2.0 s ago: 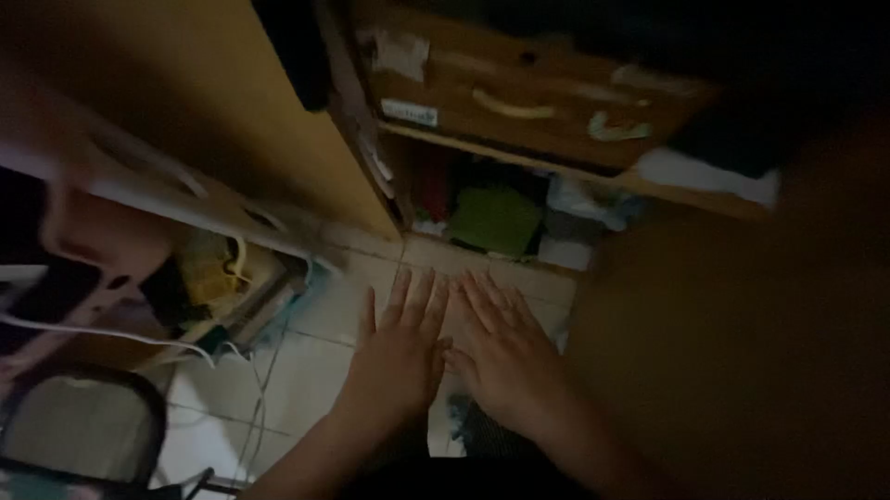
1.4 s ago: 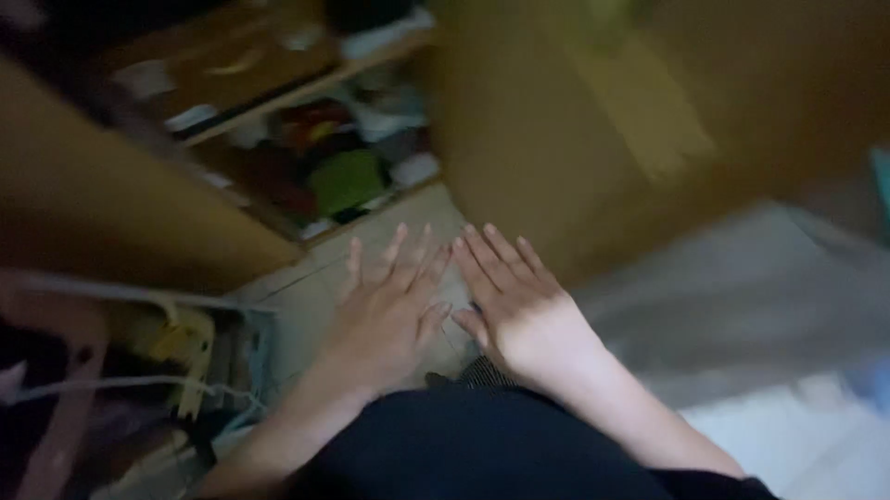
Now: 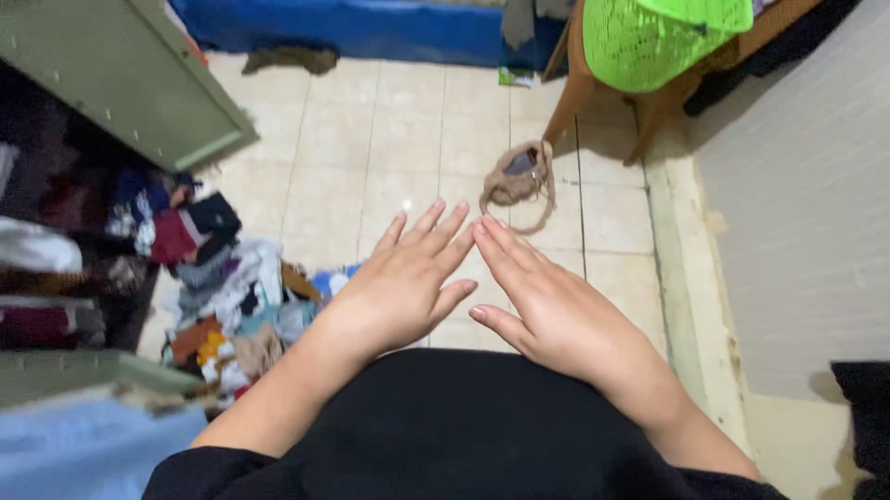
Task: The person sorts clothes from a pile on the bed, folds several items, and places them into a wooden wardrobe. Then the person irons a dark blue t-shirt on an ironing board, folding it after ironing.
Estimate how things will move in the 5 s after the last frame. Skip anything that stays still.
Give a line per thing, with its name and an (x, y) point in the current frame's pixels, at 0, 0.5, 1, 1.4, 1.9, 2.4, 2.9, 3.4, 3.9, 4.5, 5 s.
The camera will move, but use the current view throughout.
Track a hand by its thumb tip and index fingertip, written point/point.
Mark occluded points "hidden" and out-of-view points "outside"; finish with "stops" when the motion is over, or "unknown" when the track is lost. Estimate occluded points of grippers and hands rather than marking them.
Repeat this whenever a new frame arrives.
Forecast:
left hand: (474, 289)/(479, 224) outside outside outside outside outside outside outside outside outside outside
right hand: (472, 315)/(475, 226) outside outside outside outside outside outside outside outside outside outside

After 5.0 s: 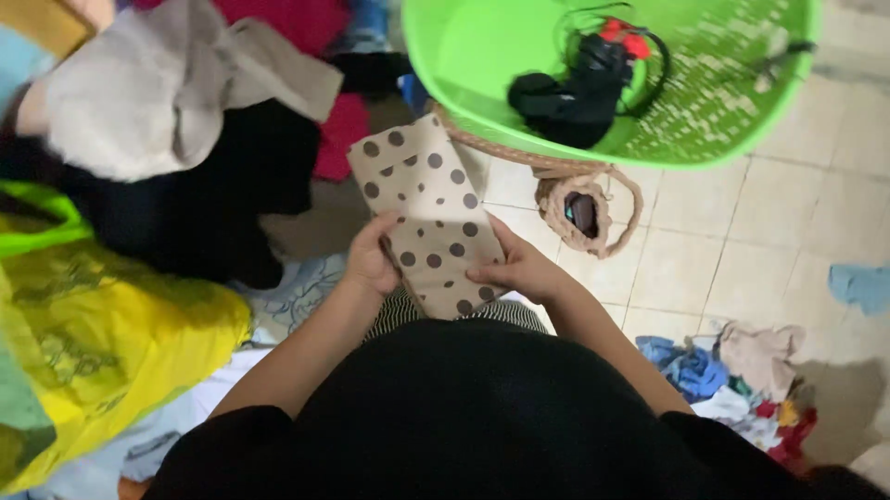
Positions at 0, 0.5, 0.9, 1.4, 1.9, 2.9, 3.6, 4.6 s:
beige polka-dot cloth: (427, 215) (740, 315) outside outside outside outside outside outside
left hand: (398, 216)/(409, 205) (685, 280)/(690, 275) outside outside outside outside outside outside
right hand: (462, 285)/(472, 209) (747, 372)/(759, 331) outside outside outside outside outside outside

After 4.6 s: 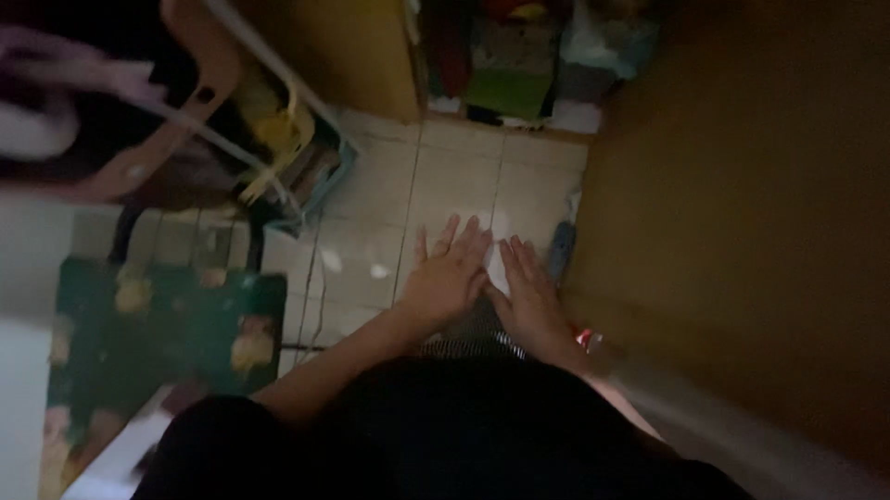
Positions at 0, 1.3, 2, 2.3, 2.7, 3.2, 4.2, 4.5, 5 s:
left hand: (486, 273)/(488, 233) (458, 383)/(450, 327) (488, 426)/(516, 377) (548, 454)/(578, 411) (601, 489)/(637, 453) outside outside outside outside
right hand: (488, 286)/(503, 244) (456, 344)/(459, 305) (499, 439)/(528, 387) (547, 461)/(593, 421) (595, 492)/(643, 456) outside outside outside outside

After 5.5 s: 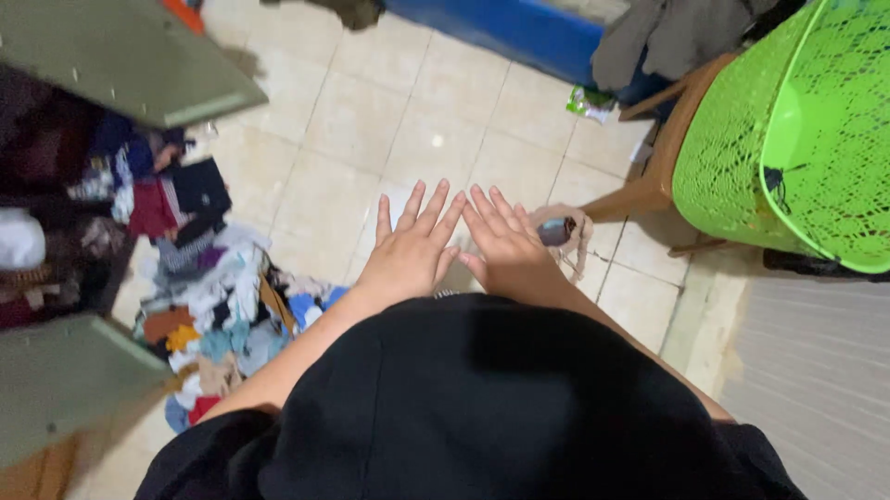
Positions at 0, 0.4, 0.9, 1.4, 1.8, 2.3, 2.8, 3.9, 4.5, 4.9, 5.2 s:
black socks: (773, 178) (773, 178) (773, 178) (773, 178) (751, 137) outside outside outside outside outside outside
left hand: (454, 255)/(463, 198) (474, 155)/(499, 110) (727, 39)/(771, 13) outside outside outside (889, 58)/outside outside outside outside outside
right hand: (460, 261)/(463, 206) (482, 179)/(504, 121) (705, 59)/(741, 26) (835, 81)/outside (749, 151)/(778, 158) outside outside outside outside outside outside

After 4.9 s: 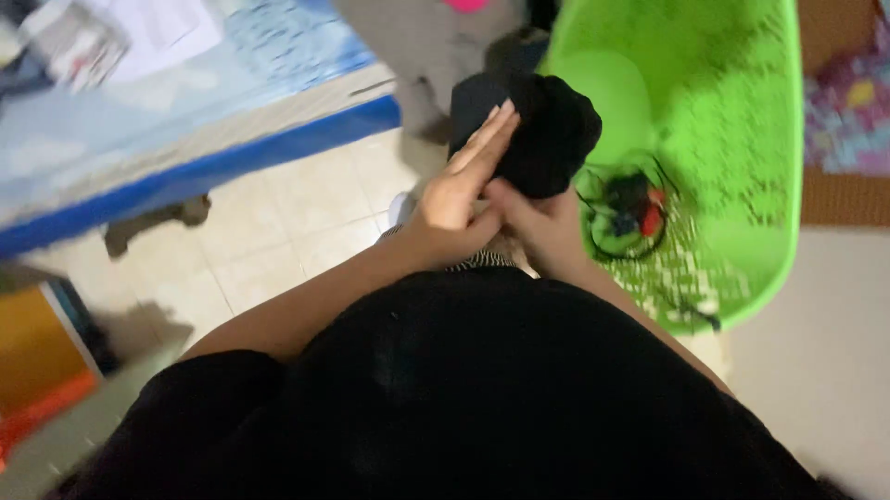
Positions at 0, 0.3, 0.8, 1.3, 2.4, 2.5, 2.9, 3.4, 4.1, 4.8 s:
black socks: (535, 132) (269, 224) (2, 359) outside outside outside outside outside hidden hidden
left hand: (507, 195)/(511, 121) (205, 272)/(192, 250) outside outside outside outside outside outside outside outside
right hand: (489, 196)/(506, 185) (290, 261)/(297, 221) (26, 351)/(3, 327) outside outside outside outside outside outside outside

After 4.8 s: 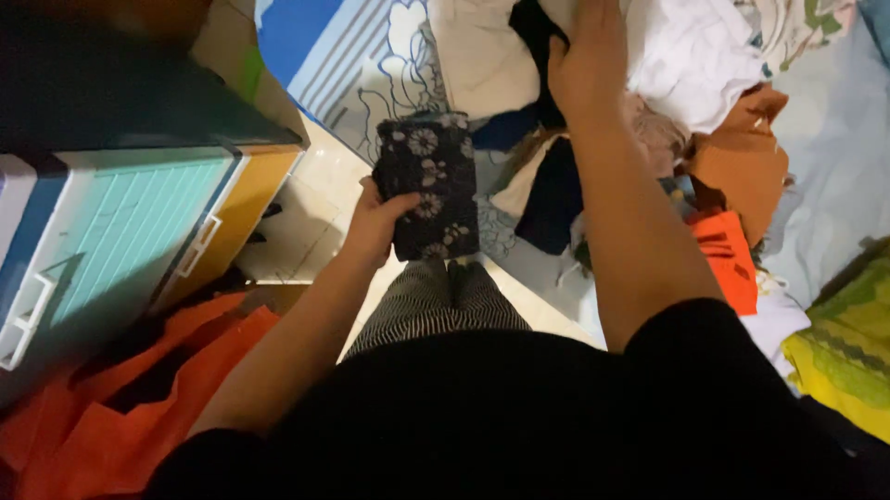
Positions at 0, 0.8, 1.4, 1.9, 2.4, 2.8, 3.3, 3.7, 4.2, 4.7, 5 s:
dark floral garment: (428, 185) (442, 107) (407, 114) (396, 119) (364, 133) (371, 123) (343, 209) (275, 494) outside outside outside
beige garment with navy stripes: (562, 17) (437, 160) (426, 187) (407, 189) (389, 198) (392, 191) (384, 229) (322, 384) outside outside outside
black folded garment: (540, 49) (540, 49) (686, 7) (524, 15) (524, 15) (524, 15) (524, 15) (524, 15) hidden hidden hidden
navy boxer briefs with lettered waistband: (506, 128) (506, 128) (506, 128) (506, 128) (491, 122) (523, 139) (444, 337) outside outside outside outside
left hand: (414, 196)/(398, 173) (432, 185)/(417, 156) (412, 182)/(400, 163) (405, 177)/(382, 170) (379, 187)/(360, 184) (379, 185)/(360, 179) (379, 278)/(359, 264) outside/(331, 496) outside outside outside
right hand: (557, 36)/outside (445, 225)/(436, 193) outside (512, 97)/(516, 97) (512, 111)/(525, 108) (540, 126)/(571, 121) (490, 282)/(493, 241) outside/(354, 483) outside outside outside

